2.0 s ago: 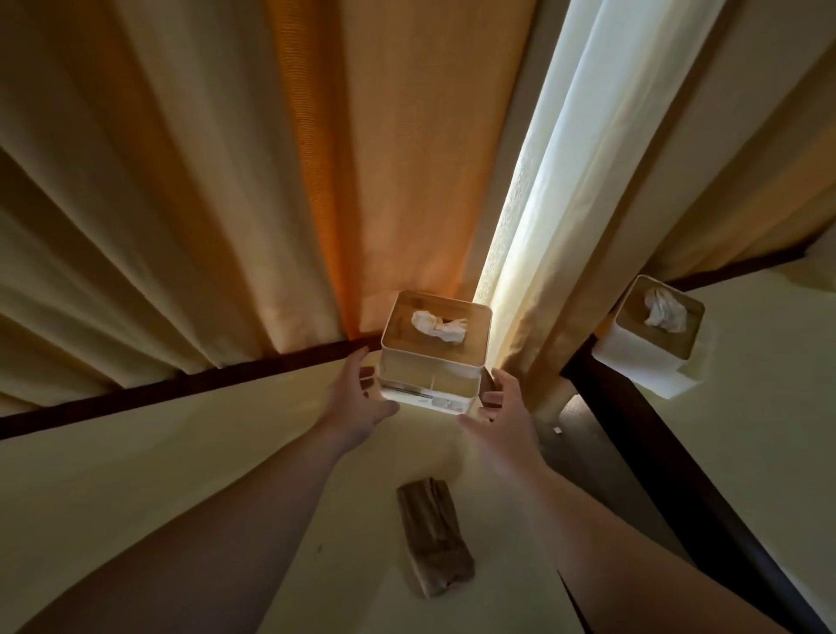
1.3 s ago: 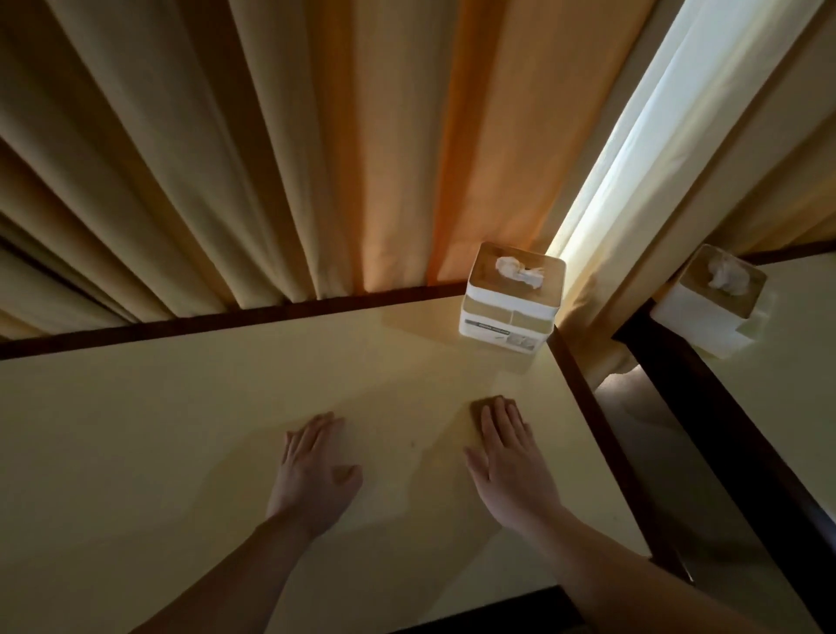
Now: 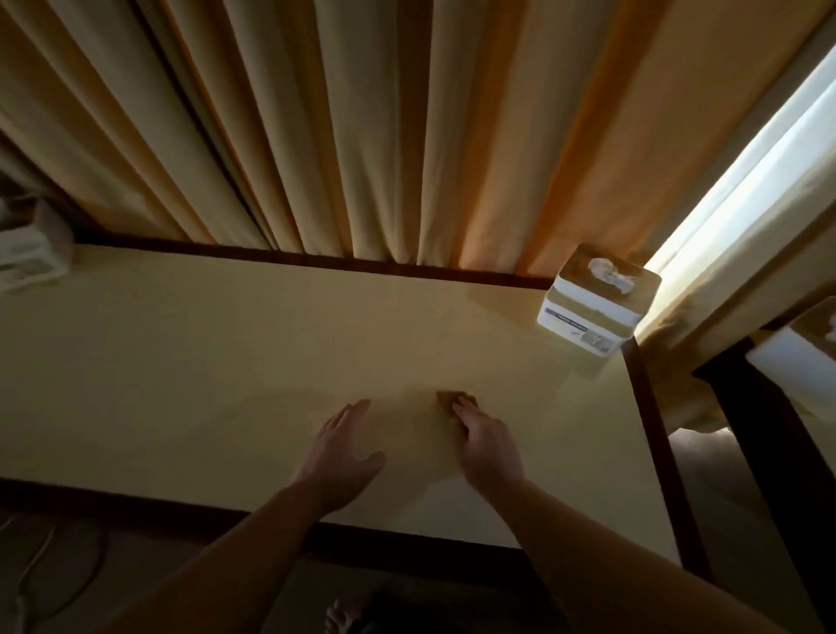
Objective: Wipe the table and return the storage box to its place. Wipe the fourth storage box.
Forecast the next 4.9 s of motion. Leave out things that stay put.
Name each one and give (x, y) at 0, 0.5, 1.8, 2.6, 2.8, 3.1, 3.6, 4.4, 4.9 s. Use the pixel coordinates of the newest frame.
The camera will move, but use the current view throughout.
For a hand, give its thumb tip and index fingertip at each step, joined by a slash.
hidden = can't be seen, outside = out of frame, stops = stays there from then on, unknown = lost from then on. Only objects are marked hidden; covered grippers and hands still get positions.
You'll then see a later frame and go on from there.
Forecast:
brown folded cloth: (457, 408) (241, 447) (35, 374) (35, 374) (35, 374) (35, 374) (35, 374) (29, 373) (38, 317)
white tissue storage box with stained wooden lid: (29, 243) (29, 243) (29, 243) (9, 234) (7, 232) (33, 235) (88, 276) (63, 271) (63, 271)
left hand: (383, 453)/(366, 399) (197, 430)/(204, 411) outside outside outside outside/(0, 223) (58, 314)/(86, 262) (18, 371)/(30, 364) (31, 309)/(35, 299)
right hand: (457, 421)/(454, 407) (225, 421)/(199, 430) (39, 337)/(60, 328) outside/(50, 222) outside/(51, 225) (24, 270)/(70, 240) (82, 324)/(129, 293) (45, 368)/(62, 354) (58, 317)/(65, 312)

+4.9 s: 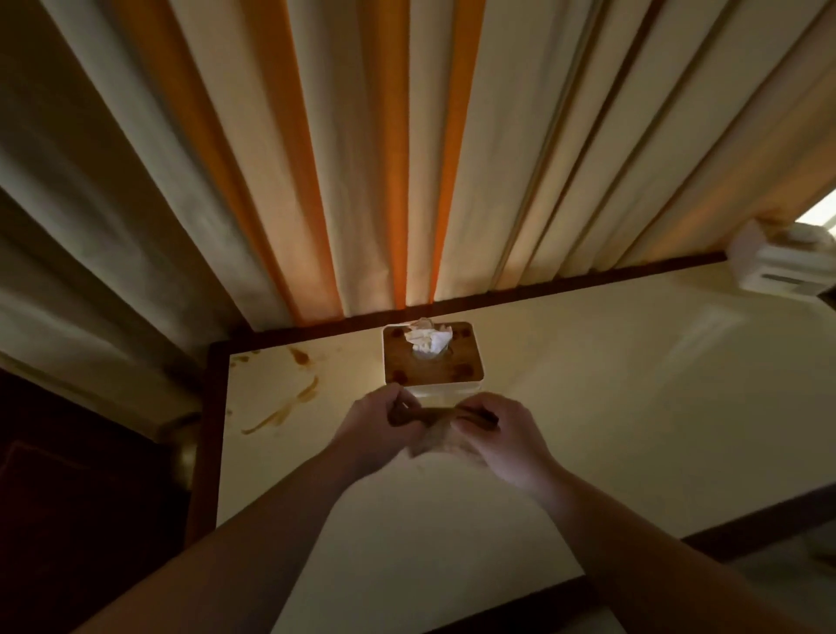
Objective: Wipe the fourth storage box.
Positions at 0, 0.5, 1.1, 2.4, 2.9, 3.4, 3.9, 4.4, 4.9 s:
brown folded cloth: (440, 430) (480, 349) (462, 344) (451, 338) (454, 340) (466, 348) (463, 345) (474, 338) (466, 328)
left hand: (423, 426)/(419, 414) (460, 343)/(456, 308) (435, 344)/(441, 312) (445, 376)/(430, 316) (442, 379)/(428, 317) (442, 377)/(427, 316) (445, 377)/(407, 309) (448, 364)/(398, 316) (443, 357)/(417, 312)
right hand: (455, 423)/(455, 415) (497, 349)/(502, 346) (461, 357)/(459, 329) (443, 337)/(446, 317) (435, 353)/(435, 333) (442, 362)/(444, 332) (439, 378)/(440, 350) (463, 343)/(464, 318) (449, 331)/(449, 308)

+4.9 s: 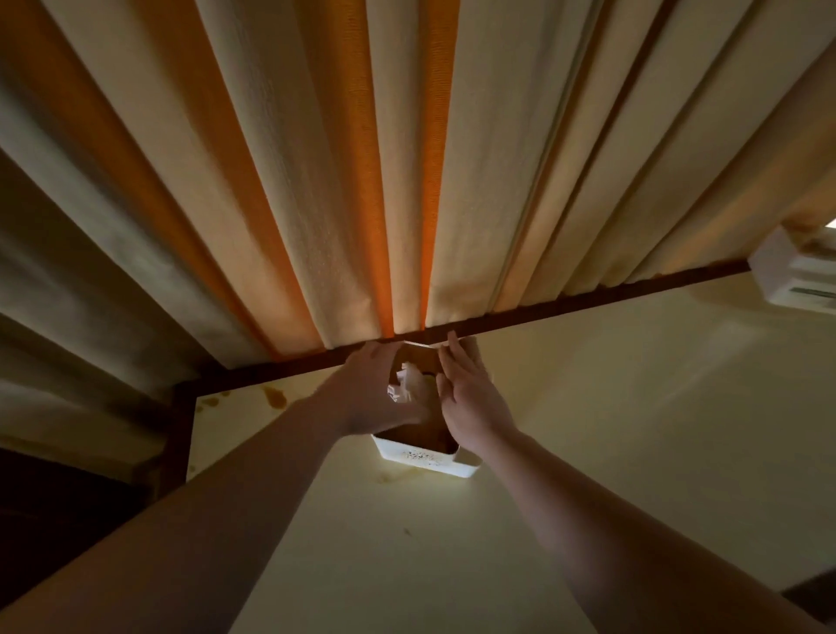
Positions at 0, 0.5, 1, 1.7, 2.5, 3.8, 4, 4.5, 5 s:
brown folded cloth: (460, 366) (455, 396) (460, 387) (468, 377) (488, 382) (487, 388) (483, 383) (464, 362) (463, 367)
left hand: (432, 407)/(404, 348) (412, 458)/(416, 338) (423, 459)/(411, 339) (434, 455)/(408, 337) (468, 451)/(392, 346) (445, 435)/(435, 382) (442, 402)/(432, 395) (420, 366)/(415, 354) (421, 374)/(419, 359)
right hand: (440, 371)/(441, 342) (430, 420)/(434, 389) (433, 403)/(445, 368) (433, 403)/(440, 374) (463, 392)/(468, 366) (462, 394)/(467, 370) (451, 396)/(461, 369) (427, 378)/(445, 351) (425, 389)/(444, 355)

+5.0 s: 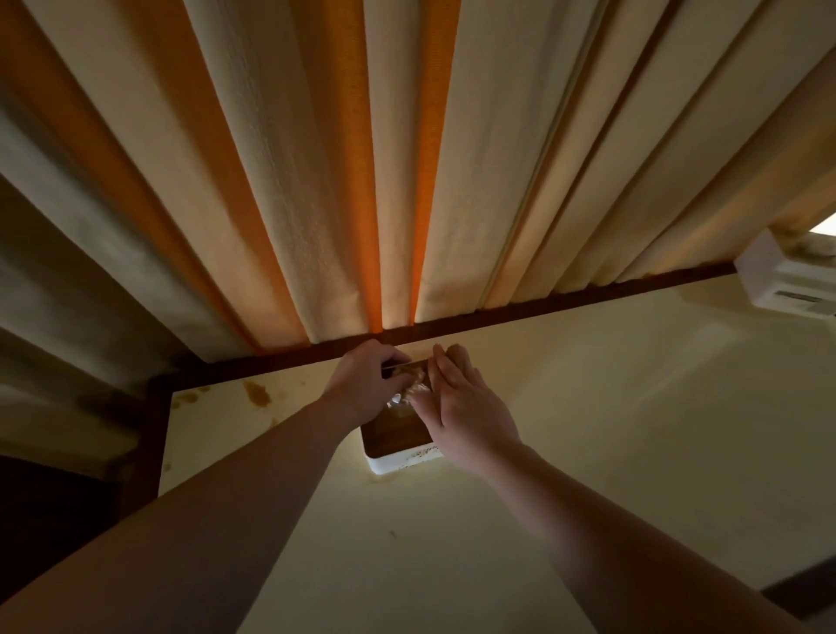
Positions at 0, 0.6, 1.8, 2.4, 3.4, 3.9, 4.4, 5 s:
brown folded cloth: (455, 366) (470, 398) (461, 389) (459, 416) (449, 404) (449, 415) (449, 427) (451, 426)
left hand: (411, 372)/(408, 357) (412, 371)/(408, 357) (397, 386)/(376, 396) (396, 386)/(379, 391) (424, 411)/(416, 351) (417, 388)/(418, 349) (419, 388)/(420, 350) (429, 400)/(410, 341)
right hand: (415, 389)/(434, 353) (436, 425)/(445, 385) (414, 407)/(438, 372) (426, 413)/(481, 374) (446, 412)/(460, 378) (480, 396)/(464, 365) (469, 402)/(434, 381) (486, 405)/(453, 377)

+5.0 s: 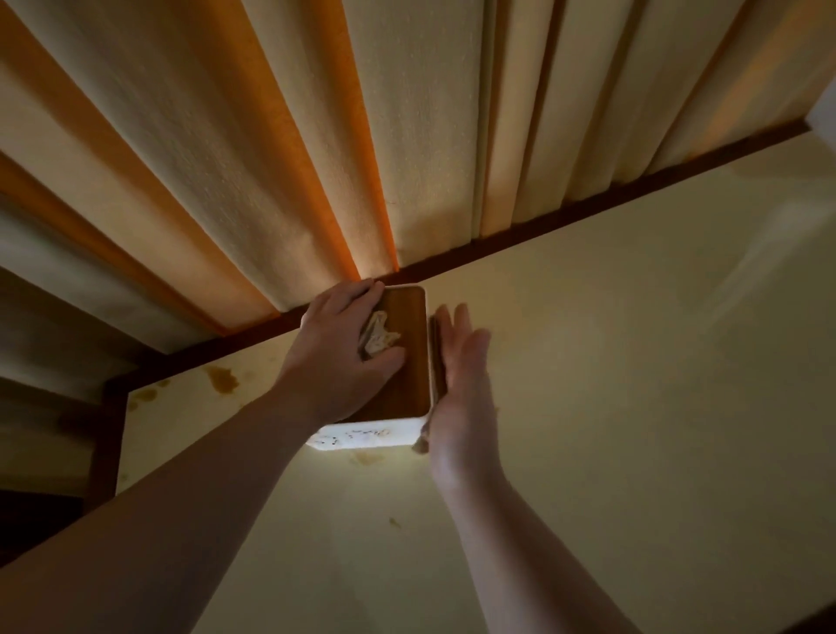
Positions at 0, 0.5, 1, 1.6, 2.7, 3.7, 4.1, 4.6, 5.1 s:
brown folded cloth: (436, 369) (497, 394) (487, 422) (497, 418) (493, 440) hidden hidden (515, 394) (511, 391)
white tissue storage box with stained wooden lid: (372, 365) (417, 375) (423, 378) (424, 387) (428, 384) (427, 383) (428, 386) (428, 384) (421, 399)
left hand: (409, 344)/(379, 277) (453, 326)/(378, 286) (457, 330)/(377, 291) (451, 329)/(355, 298) (449, 333)/(360, 308) (451, 330)/(361, 308) (451, 333)/(363, 309) (451, 331)/(359, 306) (435, 457)/(451, 302)
right hand: (477, 329)/(432, 304) (536, 352)/(514, 332) (499, 397)/(512, 349) (479, 419)/(518, 360) (452, 411)/(523, 359) (428, 427)/(517, 351) (428, 427)/(523, 352) (443, 403)/(541, 353) (496, 394)/(534, 347)

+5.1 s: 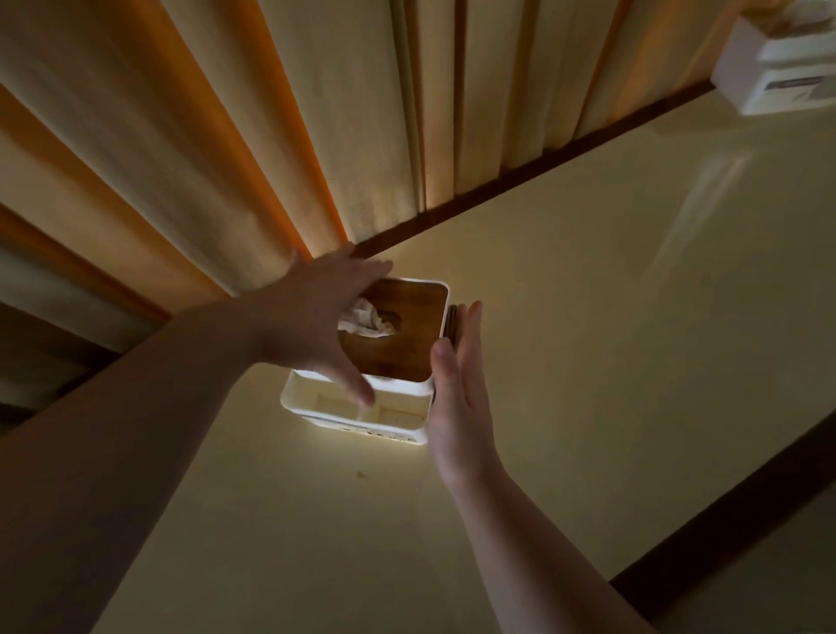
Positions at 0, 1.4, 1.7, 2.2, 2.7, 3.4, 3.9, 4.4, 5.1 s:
brown folded cloth: (449, 333) (481, 369) (491, 390) (500, 355) (500, 351) (488, 372) (464, 385) (487, 351) (488, 355)
white tissue storage box with stained wooden lid: (370, 353) (416, 335) (418, 337) (422, 331) (424, 331) (406, 337) (432, 329) stops
left hand: (385, 401)/(392, 263) (455, 339)/(368, 270) (457, 339)/(373, 275) (460, 339)/(380, 282) (467, 336)/(376, 279) (400, 404)/(435, 249) (483, 355)/(381, 261) (476, 361)/(387, 261) (468, 362)/(390, 259)
right hand: (428, 329)/(472, 296) (450, 371)/(500, 341) (419, 400)/(488, 362) (466, 356)/(511, 338) (478, 343)/(530, 323) (522, 346)/(524, 312) (453, 388)/(486, 350) (481, 366)/(508, 320) (464, 372)/(504, 330)

